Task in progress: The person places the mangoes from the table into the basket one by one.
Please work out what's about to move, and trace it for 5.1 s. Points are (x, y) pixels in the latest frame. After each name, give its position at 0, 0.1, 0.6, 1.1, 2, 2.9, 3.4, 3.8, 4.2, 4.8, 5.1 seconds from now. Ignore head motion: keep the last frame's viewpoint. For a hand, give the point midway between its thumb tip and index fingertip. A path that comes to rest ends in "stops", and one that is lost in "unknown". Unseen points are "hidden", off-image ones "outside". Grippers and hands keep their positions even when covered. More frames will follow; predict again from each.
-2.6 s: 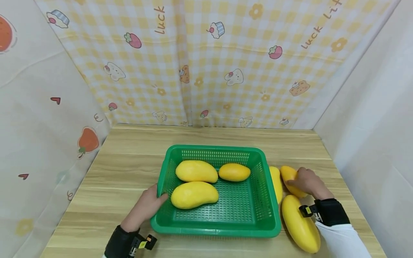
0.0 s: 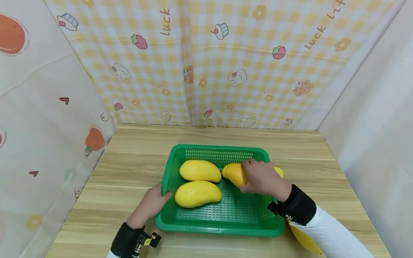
small orange-yellow mango: (239, 176) (238, 178) (236, 189) (237, 191) (239, 189) stops
large yellow mango: (305, 237) (305, 237) (305, 237) (305, 237) (305, 237) (305, 237) (305, 237) (305, 237) (305, 237) (300, 213) (301, 213)
right hand: (240, 179) (239, 183) (236, 193) (234, 196) (238, 194) (266, 170) (291, 181) (295, 198) (297, 211) (296, 219) (298, 215)

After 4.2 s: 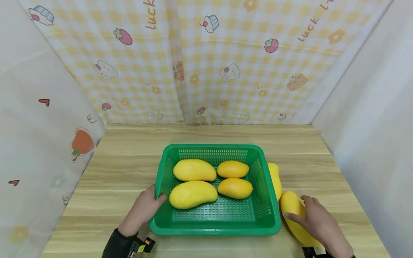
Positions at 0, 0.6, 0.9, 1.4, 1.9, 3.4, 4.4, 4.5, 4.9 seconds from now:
large yellow mango: (299, 219) (298, 219) (299, 219) (302, 185) (283, 180) (241, 203) (241, 212) stops
right hand: (293, 208) (292, 215) (294, 211) (300, 183) (277, 178) (230, 212) (231, 221) (232, 221) (238, 216)

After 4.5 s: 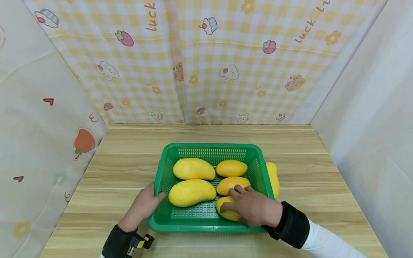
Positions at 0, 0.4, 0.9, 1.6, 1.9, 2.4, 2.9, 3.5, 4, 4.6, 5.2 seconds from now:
plump yellow mango: (273, 179) (273, 179) (273, 179) (273, 179) (273, 179) (273, 179) (274, 180) (275, 182) (277, 185) stops
right hand: (229, 218) (236, 214) (235, 211) (265, 189) (271, 185) (275, 186) (272, 183) (270, 181) (272, 187) stops

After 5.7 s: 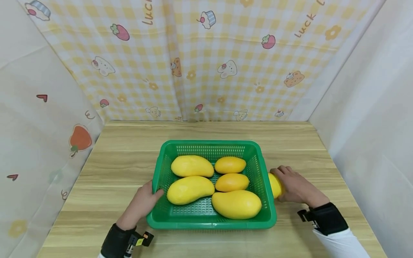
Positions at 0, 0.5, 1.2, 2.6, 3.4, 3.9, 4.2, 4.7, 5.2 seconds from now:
plump yellow mango: (279, 185) (288, 182) (296, 171) (239, 188) (212, 202) (200, 204) (196, 206) (190, 206) (189, 205)
right hand: (273, 186) (287, 182) (292, 173) (238, 189) (212, 202) (200, 204) (195, 204) (186, 205) (189, 200)

